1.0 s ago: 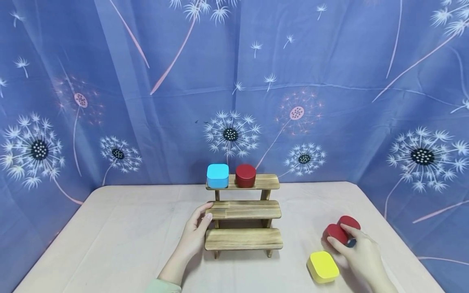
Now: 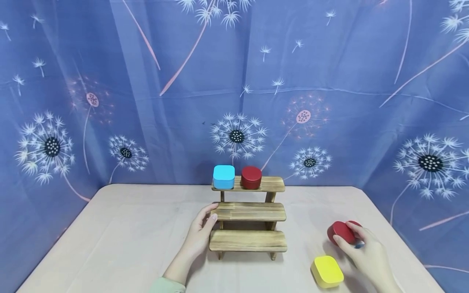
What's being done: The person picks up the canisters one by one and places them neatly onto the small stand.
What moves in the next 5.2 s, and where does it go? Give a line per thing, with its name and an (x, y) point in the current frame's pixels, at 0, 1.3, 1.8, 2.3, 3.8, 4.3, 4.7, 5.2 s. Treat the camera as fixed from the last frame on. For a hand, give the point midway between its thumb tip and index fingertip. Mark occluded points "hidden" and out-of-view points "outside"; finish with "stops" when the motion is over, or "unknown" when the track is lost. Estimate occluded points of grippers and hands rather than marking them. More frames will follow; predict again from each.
round red canister: (341, 234) (332, 219) (328, 214) (323, 208) (300, 191) (292, 186) (286, 183) (283, 182)
right hand: (343, 230) (335, 215) (329, 210) (324, 203) (301, 186) (295, 181) (289, 179) (285, 178)

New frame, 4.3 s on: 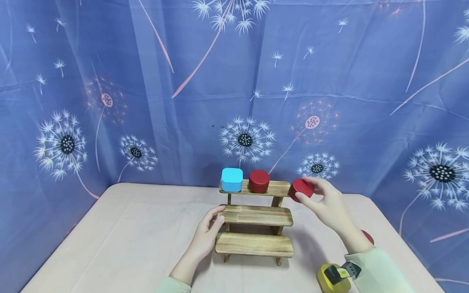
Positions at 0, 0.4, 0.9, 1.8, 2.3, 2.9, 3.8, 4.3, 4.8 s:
round red canister: (300, 190) (294, 188) (291, 187) (288, 185) (284, 183) stops
right hand: (303, 186) (297, 183) (293, 182) (295, 183) (292, 182) (294, 188) (311, 216) (318, 229) (326, 233)

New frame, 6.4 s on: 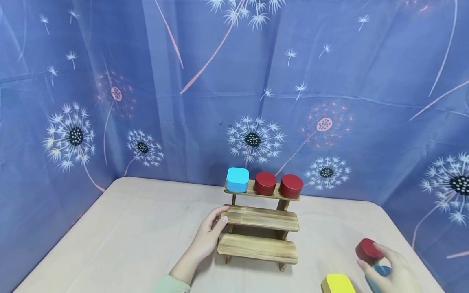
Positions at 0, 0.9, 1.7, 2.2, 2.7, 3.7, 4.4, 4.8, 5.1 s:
square light blue canister: (380, 278) (380, 278) hidden hidden (383, 277) (374, 268) (362, 258) (352, 255) (345, 253)
right hand: (370, 253) (379, 265) unknown

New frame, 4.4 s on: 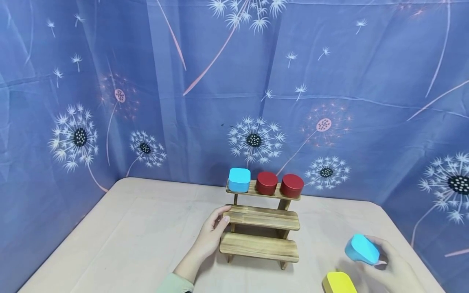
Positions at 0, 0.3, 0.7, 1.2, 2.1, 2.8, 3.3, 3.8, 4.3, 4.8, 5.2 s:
square light blue canister: (362, 250) (353, 247) (344, 244) (336, 238) (319, 230) (304, 227) (296, 225) (286, 223) (277, 221) (268, 222) (262, 221)
right hand: (364, 249) (354, 245) (344, 241) (339, 236) (321, 230) (307, 227) (299, 225) (289, 223) (279, 219) (271, 221) (265, 220)

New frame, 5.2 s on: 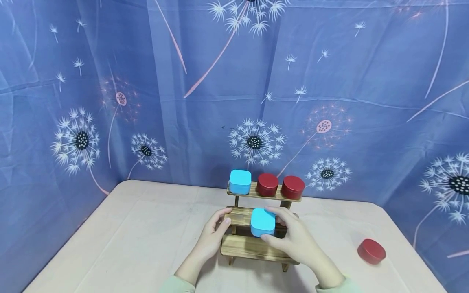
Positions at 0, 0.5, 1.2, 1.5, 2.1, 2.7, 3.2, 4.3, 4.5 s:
square light blue canister: (263, 223) (258, 221) (255, 218) (255, 216) (254, 214) stops

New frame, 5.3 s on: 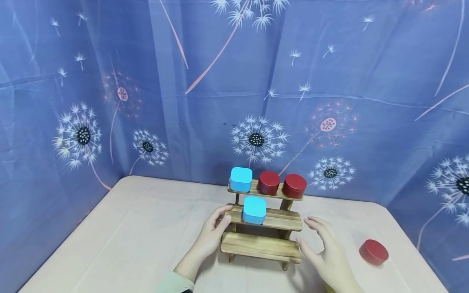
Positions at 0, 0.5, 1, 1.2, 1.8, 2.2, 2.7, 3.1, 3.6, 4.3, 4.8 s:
right hand: (304, 230) (316, 228) (327, 225) (331, 224) (345, 220) (353, 222) (364, 226) (370, 229) (374, 235) (375, 240) (375, 242)

